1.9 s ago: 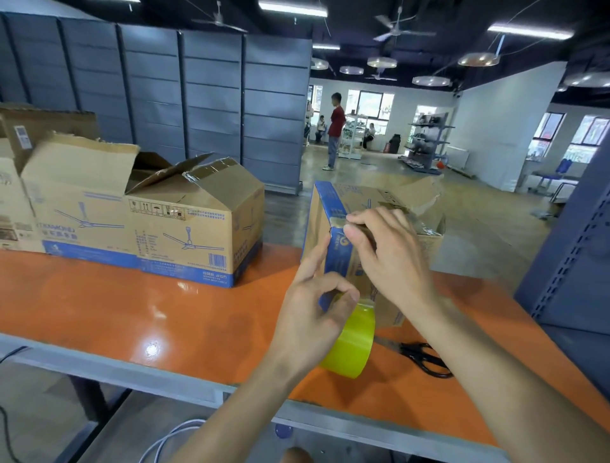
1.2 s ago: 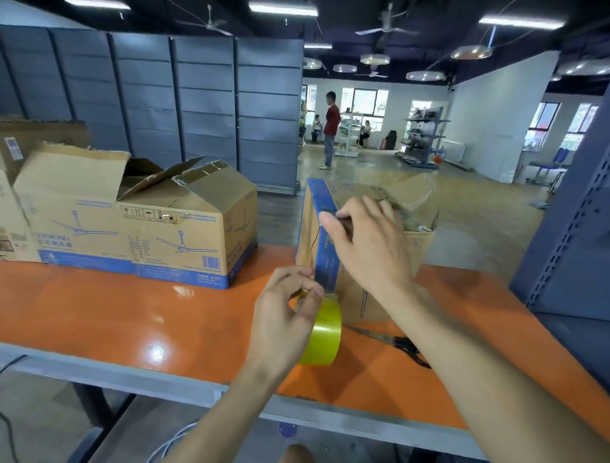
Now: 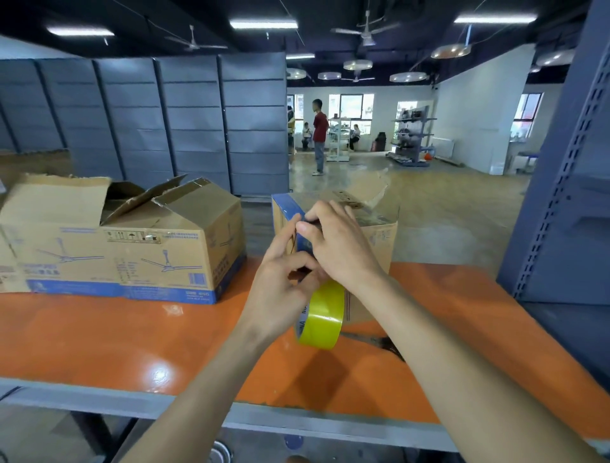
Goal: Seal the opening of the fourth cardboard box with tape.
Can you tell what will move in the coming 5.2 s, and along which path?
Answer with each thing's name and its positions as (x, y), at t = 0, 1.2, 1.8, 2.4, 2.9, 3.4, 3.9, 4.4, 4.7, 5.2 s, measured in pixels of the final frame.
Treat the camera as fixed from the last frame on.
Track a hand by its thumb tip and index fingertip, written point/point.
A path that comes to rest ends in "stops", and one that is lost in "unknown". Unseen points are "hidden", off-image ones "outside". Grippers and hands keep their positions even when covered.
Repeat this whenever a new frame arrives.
brown cardboard fan box with blue stripe: (335, 253) (334, 251) (368, 244) (364, 282) (384, 298) (378, 286) (344, 199) (339, 247) (333, 264) (332, 285)
yellow roll of packing tape: (321, 314) (315, 328) (334, 341) (315, 388) (352, 324) (347, 310) (318, 313) (314, 348) (313, 357) (311, 358)
black-handled scissors: (381, 343) (381, 343) (381, 343) (381, 343) (381, 343) (381, 343) (381, 343) (381, 343) (381, 343) (423, 367)
left hand: (320, 273)/(324, 280) (320, 285)/(323, 293) (332, 274)/(338, 284) (315, 337)/(324, 347) (354, 271)/(363, 280) (342, 259)/(350, 262) (316, 255)/(321, 265) (315, 299)/(319, 304) (310, 314)/(315, 321) (306, 314)/(314, 322)
right hand: (303, 222)/(308, 224) (366, 232)/(359, 215) (382, 253)/(413, 224) (405, 348)/(406, 321) (434, 265)/(422, 253) (406, 241)/(428, 225) (381, 258)/(392, 221) (371, 307)/(388, 273) (403, 342)/(389, 286) (426, 356)/(416, 325)

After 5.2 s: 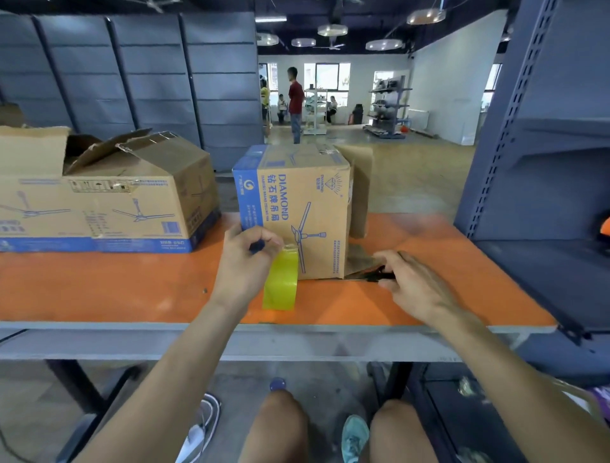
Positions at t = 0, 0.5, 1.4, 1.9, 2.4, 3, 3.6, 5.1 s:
yellow roll of packing tape: (281, 280) (283, 273) (287, 251) (290, 268) (292, 265) (339, 246) (346, 242) (339, 253)
black-handled scissors: (376, 276) (402, 267) stops
left hand: (275, 242)/(282, 248) (278, 237)/(282, 242) (286, 202)/(292, 209) (292, 223)/(295, 226) (294, 219)/(297, 222) (339, 190)/(345, 199) (351, 193)/(354, 203) (344, 205)/(345, 214)
right hand: (384, 279)/(376, 255) (365, 252)/(363, 230) (347, 185)/(348, 169) (354, 175)/(359, 173) (350, 189)/(360, 170) (361, 179)/(359, 170) (360, 177)/(358, 172) (351, 189)/(354, 185)

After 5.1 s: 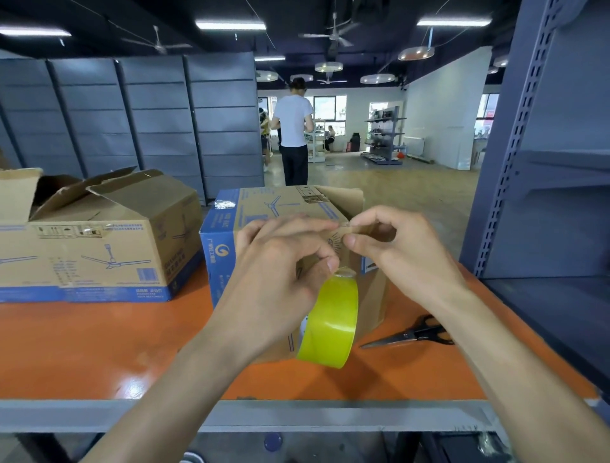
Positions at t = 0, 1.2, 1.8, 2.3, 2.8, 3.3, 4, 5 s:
brown cardboard fan box with blue stripe: (286, 267) (284, 270) (293, 276) (289, 280) stops
yellow roll of packing tape: (329, 321) (327, 333) (332, 304) (336, 304) (356, 312) (355, 301) (352, 287) (358, 281)
left hand: (334, 261)/(335, 272) (344, 276)/(341, 288) (336, 239)/(339, 250) (340, 240)/(336, 251) (352, 194)/(357, 204) (341, 178)/(339, 191) (334, 182)/(315, 196) (336, 168)/(321, 184)
right hand: (342, 237)/(346, 234) (344, 235)/(341, 219) (365, 255)/(360, 240) (333, 280)/(347, 231) (368, 263)/(375, 237) (345, 248)/(368, 224) (346, 248)/(357, 218) (353, 244)/(365, 215)

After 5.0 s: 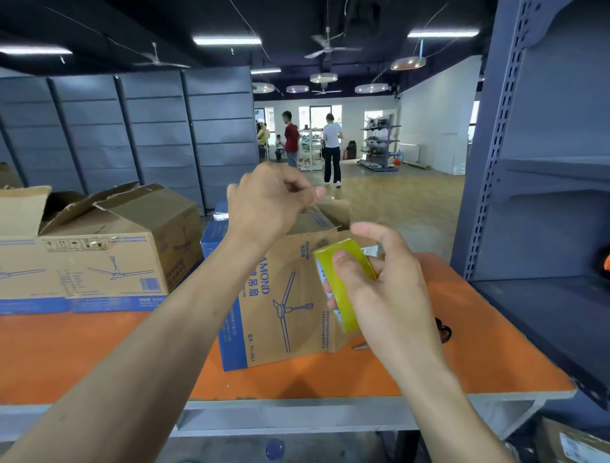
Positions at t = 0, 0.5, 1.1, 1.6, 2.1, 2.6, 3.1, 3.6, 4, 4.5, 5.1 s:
yellow roll of packing tape: (345, 284) (342, 291) (339, 294) (339, 293) (338, 293) (336, 294) (333, 294) (332, 293) (335, 294) (330, 291) (329, 321)
left hand: (324, 181)/(311, 197) (322, 200)/(306, 215) (327, 217)/(343, 211) (321, 226)/(350, 233) (339, 226)/(338, 236) (351, 227)/(334, 237) (349, 226)/(328, 238) (334, 227)/(329, 236) (329, 234)/(333, 235) (327, 235)/(333, 234) (332, 242)/(337, 243)
right hand: (338, 251)/(349, 224) (336, 258)/(343, 232) (332, 266)/(338, 240) (332, 264)/(338, 237) (331, 265)/(337, 240) (328, 264)/(336, 242) (324, 267)/(333, 239) (325, 267)/(332, 238) (327, 270)/(332, 240) (326, 265)/(332, 234) (319, 288)/(329, 267)

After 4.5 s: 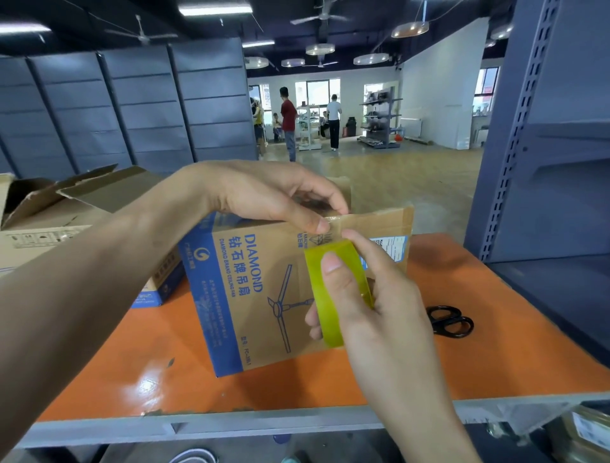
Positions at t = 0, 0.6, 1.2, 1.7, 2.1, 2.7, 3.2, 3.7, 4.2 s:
yellow roll of packing tape: (338, 292) (337, 325) (340, 316) (336, 313) (335, 329) (330, 333) (333, 336) (333, 331) (334, 330)
black-handled scissors: (441, 323) (441, 323) (441, 323) (441, 323) (441, 323) (441, 323) (441, 323) (426, 330) (446, 294)
left hand: (331, 220)/(338, 218) (338, 228)/(343, 229) (337, 251)/(339, 236) (329, 258)/(349, 213) (329, 251)/(348, 206) (325, 244)/(341, 193) (331, 289)/(319, 285) (345, 300)/(331, 283) (343, 296)/(334, 278)
right hand: (333, 260)/(339, 220) (324, 287)/(334, 259) (329, 278)/(344, 238) (326, 287)/(336, 257) (322, 287)/(332, 273) (333, 302)/(345, 266) (378, 281)/(349, 282) (463, 328)/(419, 310) (462, 296)/(440, 287)

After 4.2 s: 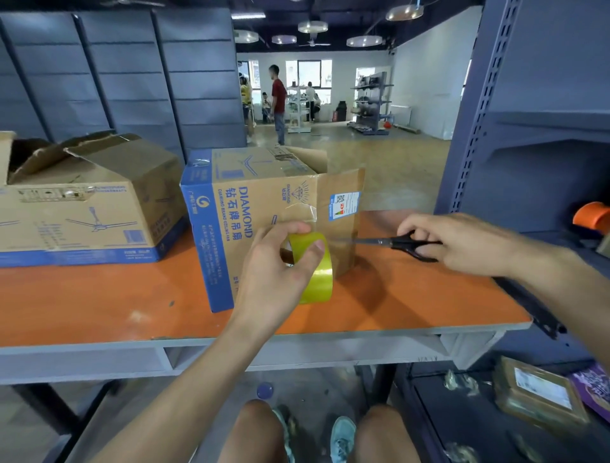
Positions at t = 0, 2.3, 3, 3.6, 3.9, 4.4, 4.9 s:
yellow roll of packing tape: (311, 267) (310, 267) (306, 266) (297, 268) (272, 294) (273, 267) (269, 280)
black-handled scissors: (401, 243) (353, 293) (349, 289) stops
left hand: (319, 241)/(313, 227) (318, 238)/(311, 225) (314, 236)/(311, 224) (312, 239)/(309, 227) (299, 262)/(296, 253) (290, 255)/(285, 224) (278, 245)/(252, 215)
right hand: (416, 249)/(399, 241) (375, 274)/(352, 279) (300, 197)/(290, 166) (300, 204)/(293, 167) (293, 222)/(290, 167) (288, 220)/(291, 172) (305, 220)/(302, 191)

